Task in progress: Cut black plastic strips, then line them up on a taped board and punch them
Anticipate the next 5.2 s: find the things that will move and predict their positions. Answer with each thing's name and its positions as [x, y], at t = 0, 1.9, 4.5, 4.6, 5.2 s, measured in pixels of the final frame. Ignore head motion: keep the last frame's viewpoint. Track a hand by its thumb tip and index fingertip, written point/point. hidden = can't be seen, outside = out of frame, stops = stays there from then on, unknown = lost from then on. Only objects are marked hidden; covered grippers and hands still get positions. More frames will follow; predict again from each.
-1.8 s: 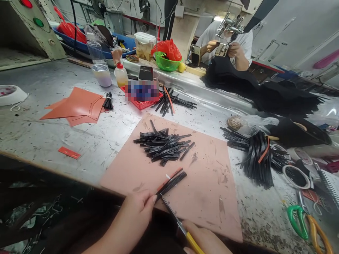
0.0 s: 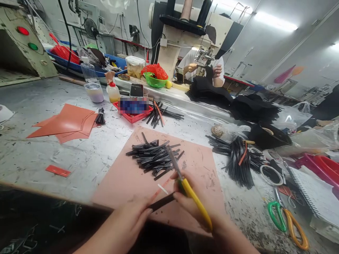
yellow-handled scissors: [186, 186] hidden hidden [178, 241] [171, 195]
bunch of long black plastic strips: [160, 203] [160, 198] [161, 197] [161, 197] [146, 170]
left hand: [152, 208]/[155, 215] [148, 208]/[143, 226] [150, 210]/[141, 232] [150, 211]/[141, 232] [147, 173]/[140, 185]

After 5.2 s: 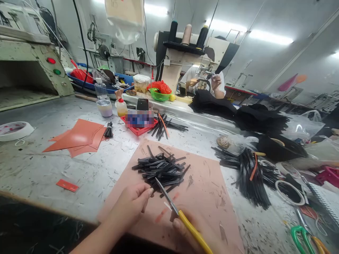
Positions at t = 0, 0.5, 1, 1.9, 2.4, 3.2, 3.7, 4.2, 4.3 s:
yellow-handled scissors: [181, 214] [187, 206] [197, 192] hidden hidden [187, 233] [186, 206] [191, 192] [193, 193]
bunch of long black plastic strips: [154, 186] [169, 224] [168, 215] [171, 216] [170, 216] [160, 196] [170, 215] [167, 219] [169, 214]
left hand: [156, 189]/[148, 202] [164, 228]/[166, 240] [156, 230]/[149, 247] [158, 230]/[151, 249] [157, 233]/[152, 248] [157, 198]/[155, 210] [165, 214]/[166, 227] [153, 230]/[145, 251] [155, 229]/[148, 251]
right hand: [173, 223]/[171, 227] [179, 217]/[173, 199] [194, 192]/[188, 180] unknown

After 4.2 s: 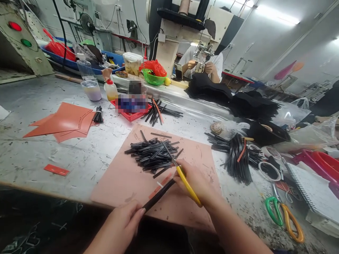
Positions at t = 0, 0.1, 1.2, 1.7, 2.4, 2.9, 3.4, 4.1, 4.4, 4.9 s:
yellow-handled scissors: [181, 174] [183, 174] [196, 221] [190, 224] [179, 230] [178, 203] [177, 180] [196, 175] [205, 212] hidden
bunch of long black plastic strips: [157, 197] [160, 193] [159, 193] [159, 195] [157, 189] [146, 168] [156, 188] [160, 192] stops
left hand: [143, 207]/[137, 224] [146, 206]/[139, 224] [148, 204]/[141, 222] [148, 206]/[141, 223] [150, 198]/[142, 214] [145, 167]/[139, 179] [153, 188]/[152, 199] [149, 204]/[140, 221] stops
right hand: [179, 177]/[173, 165] [181, 174]/[176, 162] [188, 232]/[190, 224] unknown

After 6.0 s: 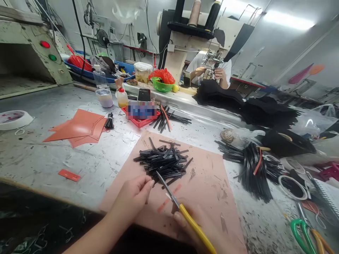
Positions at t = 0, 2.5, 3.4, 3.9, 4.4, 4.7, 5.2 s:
yellow-handled scissors: [181, 207] hidden [181, 207] [198, 196] [195, 182] [200, 185] outside
bunch of long black plastic strips: [156, 179] [170, 208] [155, 180] [171, 214] [169, 207] [171, 206] [171, 203]
left hand: [154, 180]/[148, 194] [159, 220]/[152, 235] [153, 181]/[149, 192] [162, 218]/[162, 228] [153, 220]/[149, 234] [157, 220]/[152, 234] [159, 218]/[153, 232]

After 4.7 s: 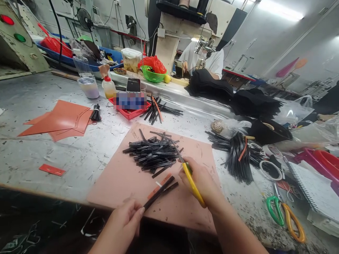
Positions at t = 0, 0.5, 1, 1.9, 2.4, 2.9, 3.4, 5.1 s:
yellow-handled scissors: [188, 173] [191, 241] [183, 227] [168, 202] [176, 186] [185, 173] [183, 172] [175, 241]
bunch of long black plastic strips: [159, 194] [159, 192] [158, 193] [143, 170] [156, 200] [156, 199] [156, 200] [159, 192]
left hand: [145, 208]/[140, 221] [147, 206]/[141, 219] [147, 206]/[141, 220] [141, 172]/[138, 182] [153, 199]/[153, 206] [141, 214]/[142, 220] [142, 212]/[135, 226] [148, 205]/[144, 222]
right hand: [184, 174]/[179, 163] outside/[179, 242] unknown

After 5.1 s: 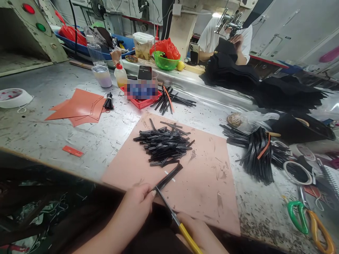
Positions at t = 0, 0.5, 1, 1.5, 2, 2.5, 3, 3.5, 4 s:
yellow-handled scissors: [181, 226] [177, 201] [174, 175] [147, 208] [133, 249] outside outside [59, 253] [156, 233]
bunch of long black plastic strips: [166, 180] [162, 159] [135, 176] [107, 206] hidden hidden hidden hidden [120, 253]
left hand: [156, 191]/[151, 204] [163, 161]/[159, 170] [151, 148]/[146, 154] [100, 159]/[100, 163] unknown

